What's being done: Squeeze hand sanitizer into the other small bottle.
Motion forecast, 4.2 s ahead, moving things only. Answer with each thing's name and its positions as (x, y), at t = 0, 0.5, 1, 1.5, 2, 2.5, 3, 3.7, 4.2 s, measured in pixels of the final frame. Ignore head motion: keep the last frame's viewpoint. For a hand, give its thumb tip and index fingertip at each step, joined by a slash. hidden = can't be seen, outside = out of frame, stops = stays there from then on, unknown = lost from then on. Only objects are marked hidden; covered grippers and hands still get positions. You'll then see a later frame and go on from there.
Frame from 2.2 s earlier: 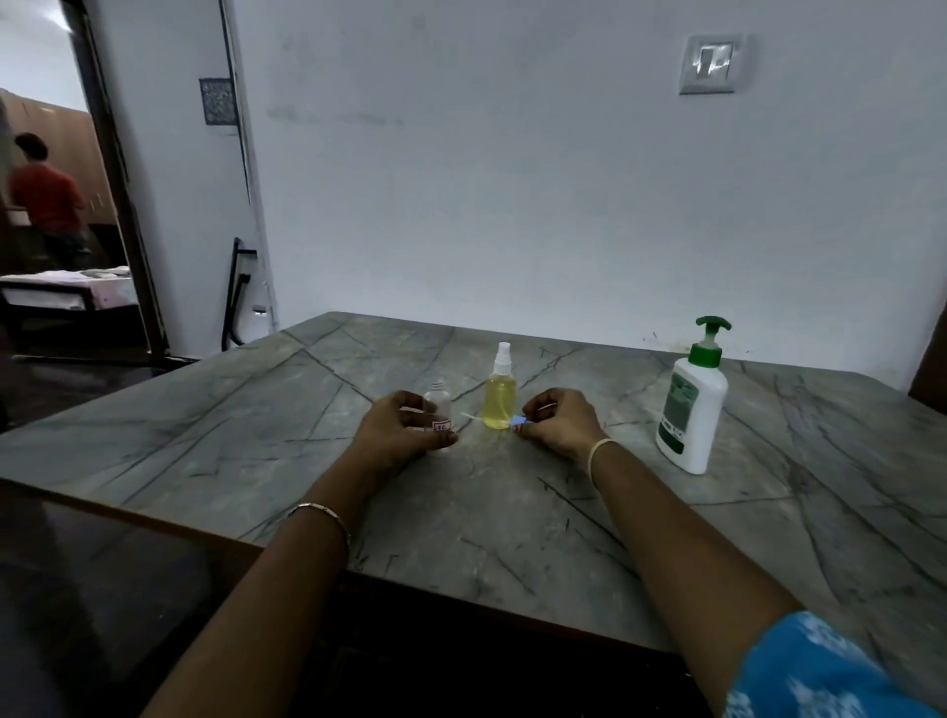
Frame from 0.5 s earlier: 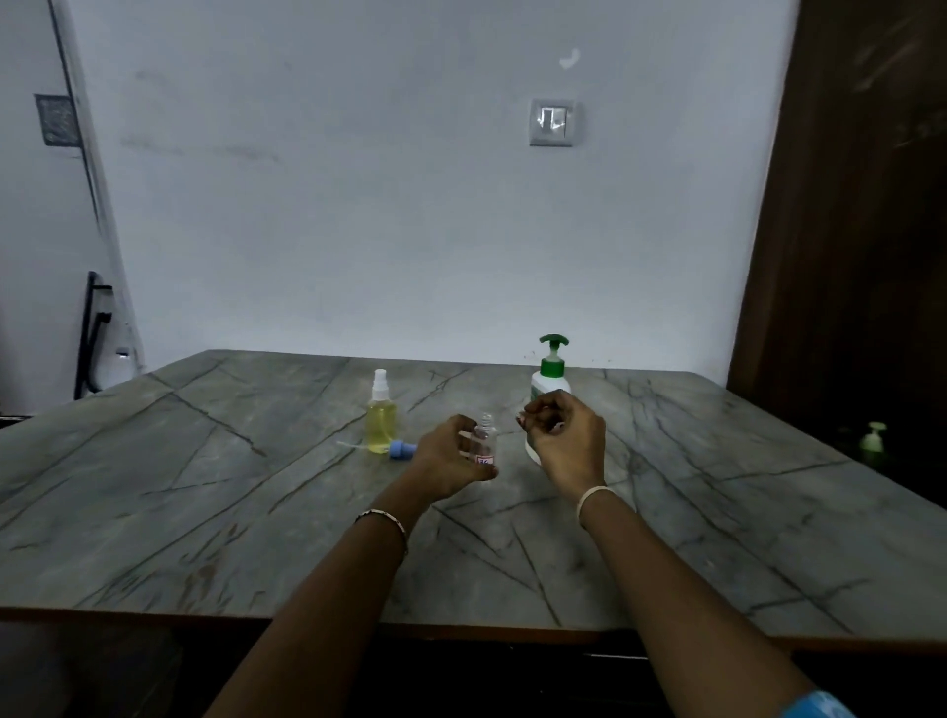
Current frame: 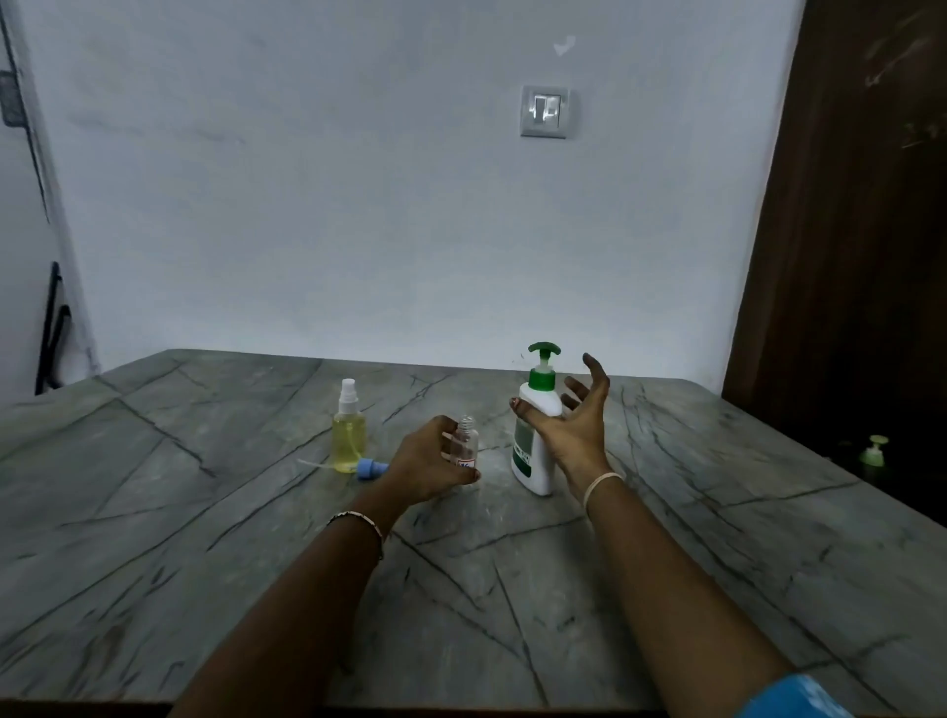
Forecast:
white sanitizer bottle with green pump: (536, 431) (532, 429) (544, 442) (542, 448) (548, 449) (543, 451) stops
left hand: (484, 474)/(462, 432) (481, 472)/(463, 431) (492, 454)/(469, 420) (487, 455)/(469, 427) (486, 442)/(470, 426) (485, 442)/(475, 432) (485, 441)/(472, 427) (474, 435)/(472, 430) (474, 433)/(472, 428)
right hand: (509, 402)/(578, 354) (513, 420)/(554, 344) (513, 430)/(515, 331) (507, 454)/(475, 371) (510, 452)/(473, 380) (503, 453)/(473, 389) (500, 451)/(473, 393) (506, 463)/(461, 381) (497, 459)/(469, 401)

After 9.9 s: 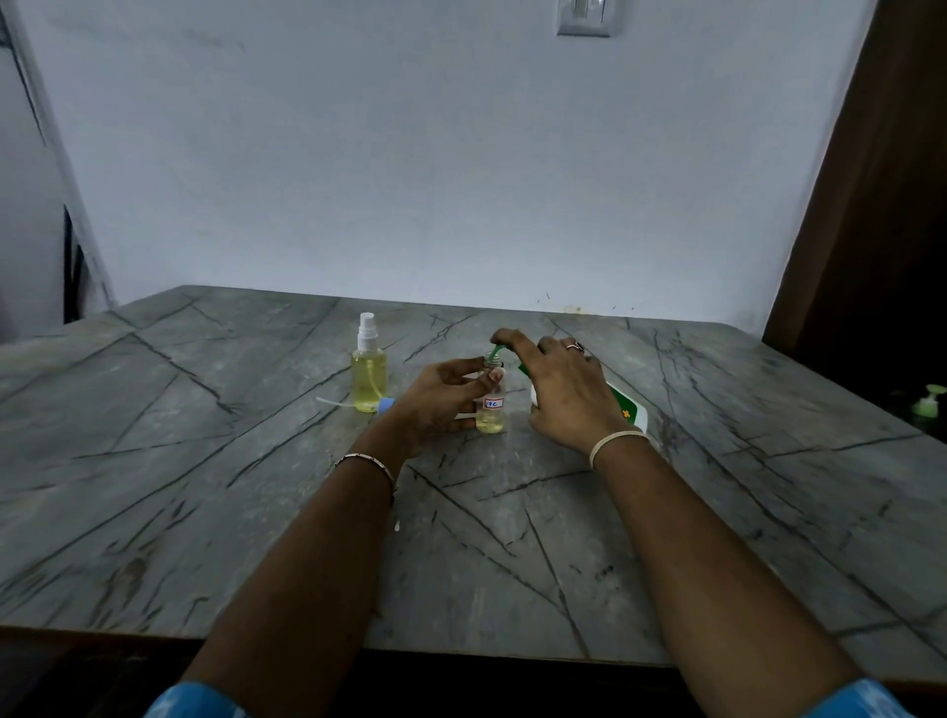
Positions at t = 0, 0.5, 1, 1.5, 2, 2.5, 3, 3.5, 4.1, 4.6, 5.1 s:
left hand: (502, 372)/(496, 365) (504, 373)/(499, 362) (505, 377)/(501, 366) (502, 375)/(498, 365) (501, 375)/(497, 365) (500, 377)/(498, 365) (501, 379)/(495, 368) (506, 433)/(496, 361) stops

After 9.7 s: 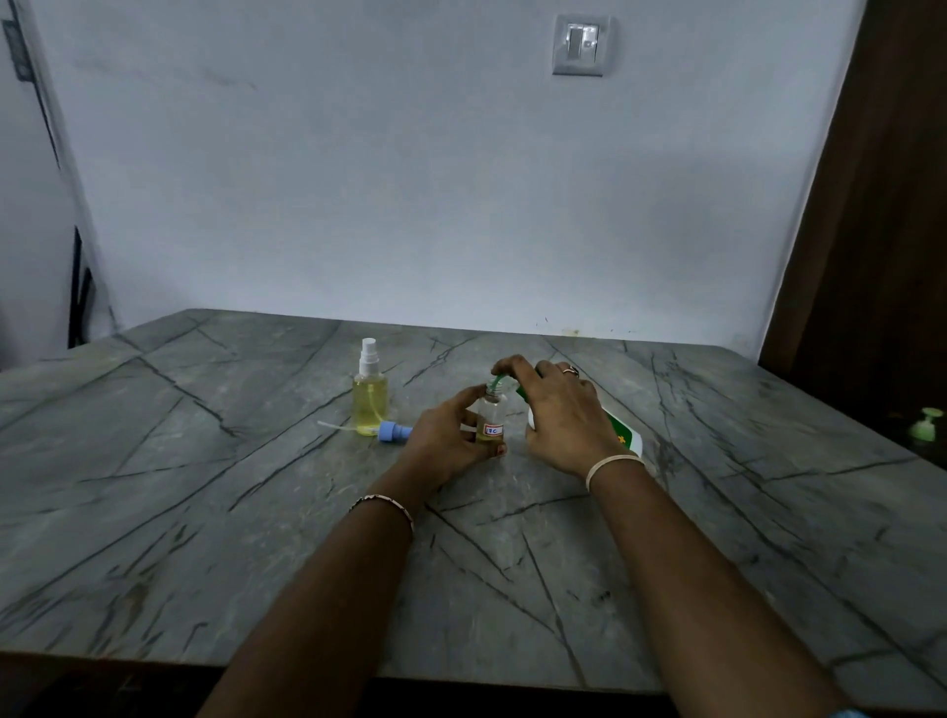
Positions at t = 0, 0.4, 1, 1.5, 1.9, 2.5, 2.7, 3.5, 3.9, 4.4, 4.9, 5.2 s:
left hand: (506, 448)/(488, 383) (506, 448)/(489, 384) (506, 450)/(489, 386) (507, 448)/(491, 386) (506, 447)/(490, 386) (509, 452)/(490, 386) (512, 450)/(487, 385) (512, 454)/(488, 399) (508, 450)/(484, 420) stops
right hand: (525, 420)/(500, 361) (529, 423)/(500, 363) (527, 421)/(499, 364) (520, 447)/(493, 348) (542, 431)/(500, 358) (538, 423)/(499, 356) stops

